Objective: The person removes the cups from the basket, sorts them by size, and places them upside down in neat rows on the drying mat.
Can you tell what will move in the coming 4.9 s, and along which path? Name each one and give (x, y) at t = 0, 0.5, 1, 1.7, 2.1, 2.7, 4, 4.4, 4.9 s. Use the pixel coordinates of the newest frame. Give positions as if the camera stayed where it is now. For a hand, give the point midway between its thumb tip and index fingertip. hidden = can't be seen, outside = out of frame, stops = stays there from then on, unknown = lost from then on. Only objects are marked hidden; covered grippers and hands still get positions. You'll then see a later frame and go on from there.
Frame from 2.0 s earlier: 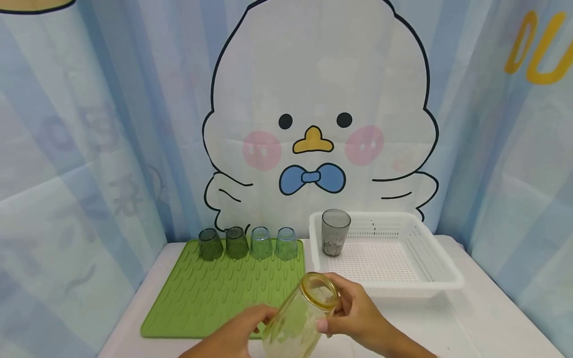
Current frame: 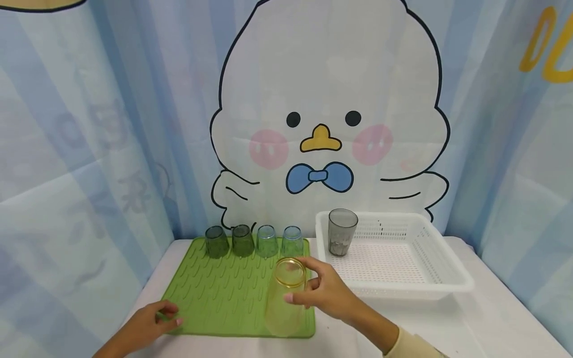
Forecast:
tall yellow cup: (286, 296) (255, 277) (233, 269) (203, 259) stops
left hand: (185, 312) (175, 316) stops
right hand: (287, 276) (256, 255) (231, 247) (206, 243) (205, 240) (207, 243) (272, 234) (317, 213) (348, 208)

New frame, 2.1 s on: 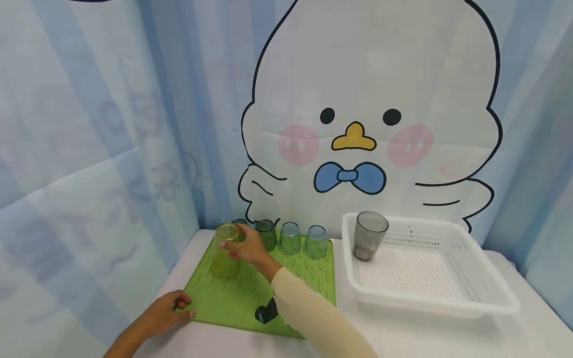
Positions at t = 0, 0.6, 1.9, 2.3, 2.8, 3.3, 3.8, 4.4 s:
tall gray cup: (369, 236) (369, 236) (369, 236) (369, 236) (369, 236) (370, 238) (370, 240) (382, 240)
right hand: (230, 233) (232, 237) (300, 234) (347, 216) (378, 212) (376, 222) (375, 227) (384, 223)

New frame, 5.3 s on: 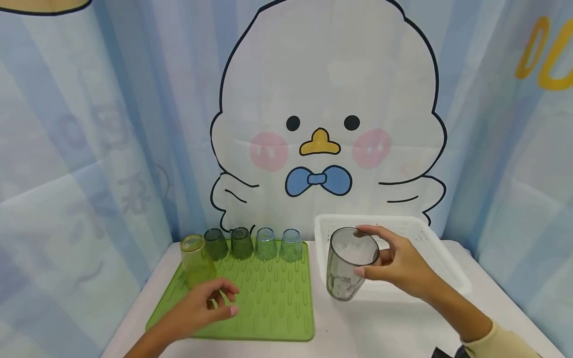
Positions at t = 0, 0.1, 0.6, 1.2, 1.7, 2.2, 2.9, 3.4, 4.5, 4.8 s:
tall gray cup: (349, 264) (343, 273) (311, 318) (305, 324) (305, 321) (294, 313) (305, 312) (291, 308) (252, 278) (247, 272)
left hand: (241, 297) (250, 296) (287, 298) (302, 308) (302, 307) (293, 300) (278, 297) (276, 309) (228, 306) (201, 305)
right hand: (356, 248) (350, 259) (319, 299) (311, 307) (302, 320) (296, 333) (330, 302) (322, 281) (271, 252) (258, 249)

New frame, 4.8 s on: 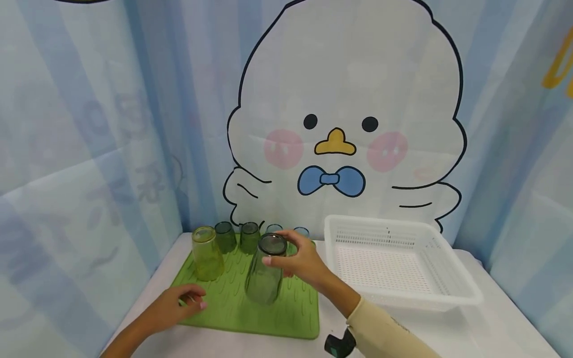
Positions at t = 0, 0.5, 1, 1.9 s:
tall gray cup: (266, 268) (263, 259) (256, 254) hidden
left hand: (209, 297) (190, 302) (188, 303) unknown
right hand: (270, 245) (264, 237) (259, 235) unknown

